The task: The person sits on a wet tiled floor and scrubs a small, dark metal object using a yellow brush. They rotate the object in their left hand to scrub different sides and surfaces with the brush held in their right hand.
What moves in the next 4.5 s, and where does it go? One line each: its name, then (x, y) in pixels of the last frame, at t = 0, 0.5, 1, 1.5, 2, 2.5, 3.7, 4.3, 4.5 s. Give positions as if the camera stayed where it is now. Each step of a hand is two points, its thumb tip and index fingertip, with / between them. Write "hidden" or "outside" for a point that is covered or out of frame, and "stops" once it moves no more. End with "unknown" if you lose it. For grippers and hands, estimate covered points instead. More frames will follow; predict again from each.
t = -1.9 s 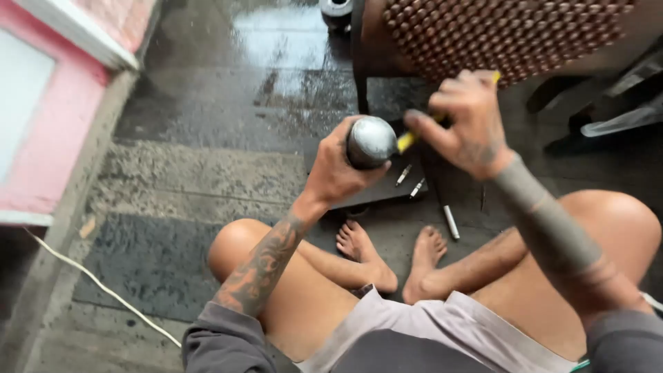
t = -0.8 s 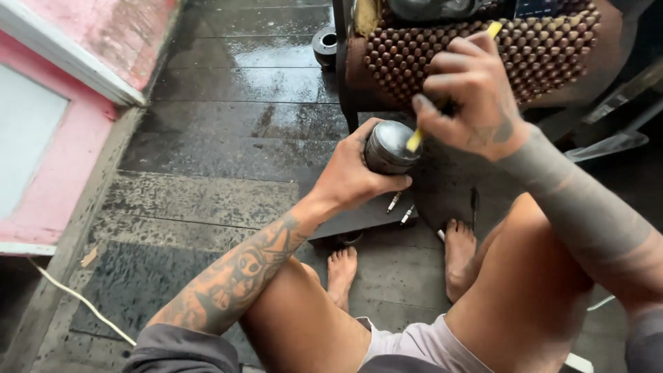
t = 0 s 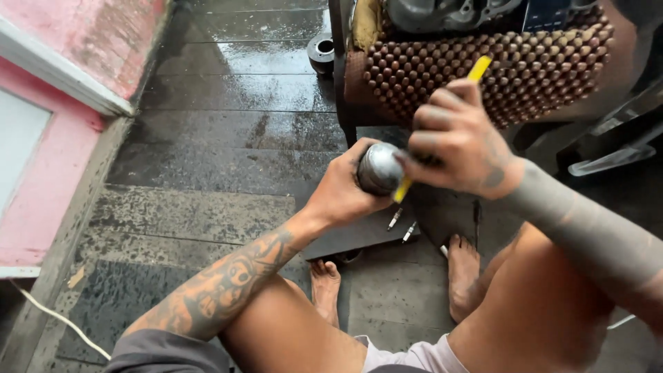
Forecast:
metal piston: (379, 169) (362, 175) (378, 191) (385, 198) (393, 201) (378, 196) (384, 196) (386, 198) (387, 205)
yellow-handled wire brush: (441, 131) (406, 131) (408, 135) (420, 137) (421, 140) (411, 150) (422, 135) (433, 126) (414, 148)
left hand: (395, 195)/(390, 157) (379, 203)/(368, 170) (385, 214)/(384, 180) (388, 221)/(393, 185) (399, 224)/(398, 191) (391, 213)/(384, 187) (392, 223)/(396, 187) (390, 222)/(399, 183) (390, 227)/(390, 198)
right hand: (391, 153)/(425, 155) (363, 153)/(396, 155) (366, 155)/(396, 157) (374, 158)/(405, 160) (375, 160)/(408, 163) (367, 174)/(397, 176) (381, 146)/(407, 159) (381, 138)/(413, 147) (373, 166)/(403, 175)

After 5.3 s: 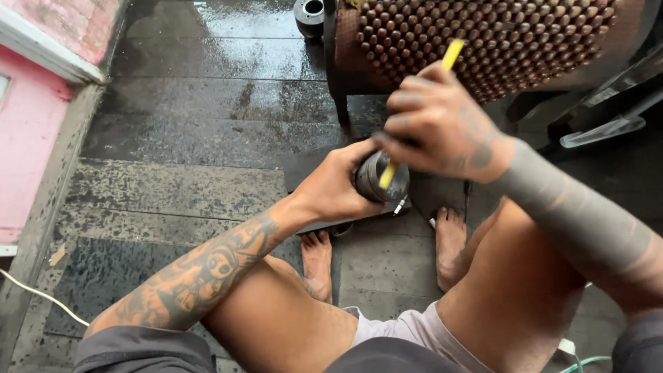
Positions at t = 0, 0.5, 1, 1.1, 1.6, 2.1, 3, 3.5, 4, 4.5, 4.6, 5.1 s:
yellow-handled wire brush: (421, 114) (437, 105) (441, 111) (440, 113) (436, 116) (429, 108) (428, 114) (430, 106) (434, 97) (421, 109) (427, 109) (435, 97)
left hand: (389, 201)/(392, 166) (379, 202)/(391, 157) (380, 206)/(391, 161) (377, 207)/(389, 166) (381, 205)/(394, 163) (385, 201)/(390, 159) (380, 207)/(393, 162) (381, 205)/(389, 162) (383, 204)/(388, 161) (380, 202)/(387, 161) (377, 199)/(386, 162) (379, 207)/(386, 166)
right hand: (372, 137)/(407, 144) (371, 131)/(411, 135) (374, 137)/(413, 145) (374, 139)/(413, 144) (376, 138)/(415, 146) (377, 118)/(413, 133) (381, 128)/(409, 143) (382, 115)/(407, 137) (379, 111)/(413, 123) (376, 117)/(400, 134) (385, 119)/(406, 141) (380, 110)/(412, 124)

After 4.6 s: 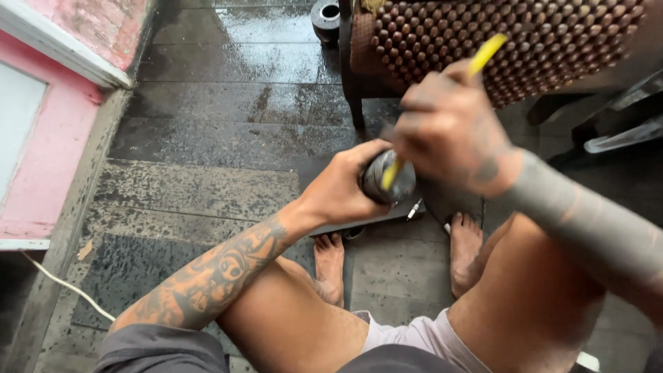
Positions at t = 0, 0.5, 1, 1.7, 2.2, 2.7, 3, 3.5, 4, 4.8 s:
metal piston: (387, 177) (390, 184) (378, 179) (385, 179) (384, 175) (392, 197) (387, 183) (381, 178) (377, 171) (370, 166)
yellow-handled wire brush: (440, 112) (450, 101) (424, 134) (444, 104) (438, 113) (429, 127) (439, 112) (431, 126) (444, 116) (444, 114)
left hand: (389, 202)/(399, 165) (391, 210)/(399, 170) (388, 203)/(397, 162) (391, 207)/(398, 157) (389, 202)/(395, 157) (396, 219)/(408, 168) (391, 210)/(397, 162) (400, 213)/(392, 169) (397, 207)/(391, 157) (394, 201)/(383, 154)
right hand: (397, 122)/(419, 145) (393, 114)/(425, 128) (378, 150)/(412, 160) (390, 116)/(428, 131) (389, 124)/(425, 141) (381, 148)/(415, 156) (389, 124)/(420, 145) (383, 145)/(416, 155) (389, 132)/(432, 142) (387, 125)/(423, 140)

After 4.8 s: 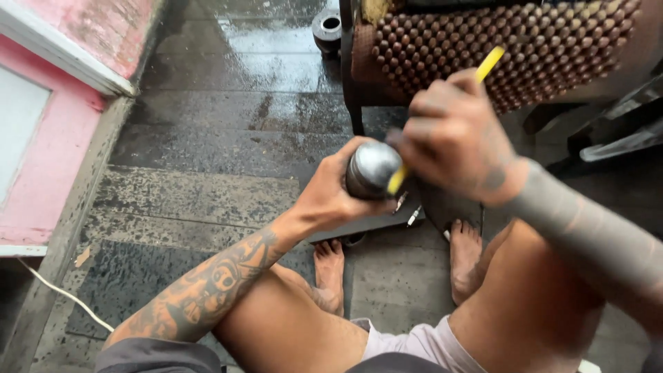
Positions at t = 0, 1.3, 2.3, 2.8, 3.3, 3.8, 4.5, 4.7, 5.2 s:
metal piston: (373, 171) (353, 150) (358, 151) (360, 154) (367, 154) (372, 152) (369, 151) (372, 151) (377, 151)
yellow-handled wire brush: (444, 120) (438, 99) (440, 104) (443, 105) (445, 104) (444, 104) (445, 102) (448, 101) (445, 107)
left hand: (396, 205)/(385, 159) (335, 146)/(354, 124) (357, 149)/(355, 133) (357, 152)/(356, 133) (362, 147)/(361, 135) (363, 142)/(367, 135) (361, 143)/(364, 134) (366, 143)/(367, 138) (366, 142)/(378, 131)
right hand: (390, 130)/(424, 146) (400, 108)/(426, 115) (396, 113)/(417, 120) (398, 115)/(419, 122) (394, 115)/(419, 121) (397, 108)/(422, 117) (395, 106)/(425, 116) (400, 101)/(427, 113) (396, 111)/(425, 120)

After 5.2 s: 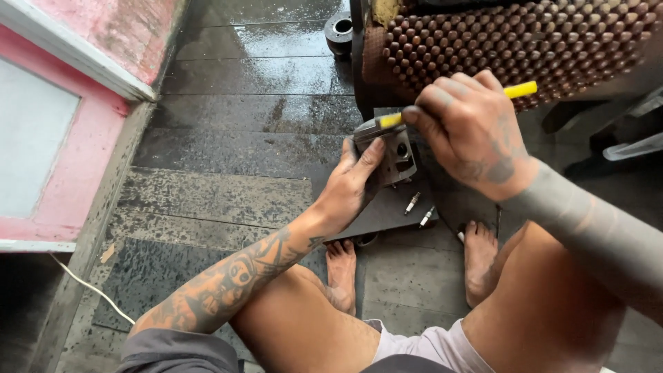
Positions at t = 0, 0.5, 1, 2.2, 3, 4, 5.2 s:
metal piston: (386, 151) (383, 151) (380, 154) (387, 154) (375, 148) stops
yellow-handled wire brush: (455, 107) (451, 111) (457, 110) (460, 106) (428, 93) (405, 128) (412, 137)
left hand: (375, 143)/(388, 132) (372, 142)/(375, 133) (374, 150)/(377, 135) (376, 147)/(380, 136) (387, 164)/(375, 119) (392, 174)/(364, 127) (393, 169)/(368, 125)
right hand: (405, 111)/(435, 121) (400, 117)/(427, 127) (408, 117)/(435, 125) (407, 118)/(435, 123) (433, 107)/(426, 104) (415, 137)/(402, 113) (416, 148)/(402, 122)

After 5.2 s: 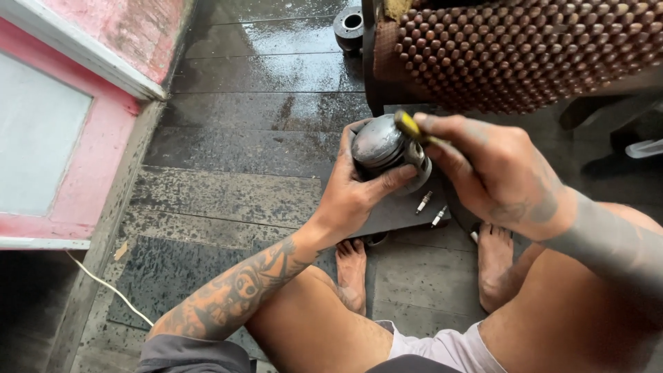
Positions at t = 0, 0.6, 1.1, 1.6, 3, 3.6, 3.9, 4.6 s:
yellow-handled wire brush: (429, 138) (416, 134) (423, 133) (421, 137) (419, 144) (421, 133) (423, 139) (487, 51)
left hand: (409, 171)/(382, 125) (404, 169)/(376, 128) (410, 175)/(380, 128) (408, 173)/(380, 129) (406, 177)/(383, 127) (408, 175)/(383, 128) (407, 185)/(384, 131) (386, 177)/(383, 130)
right hand: (434, 150)/(419, 122) (424, 142)/(410, 119) (434, 142)/(420, 117) (432, 149)/(417, 123) (431, 157)/(417, 132) (433, 145)/(423, 120) (435, 153)/(421, 127) (500, 61)/(500, 45)

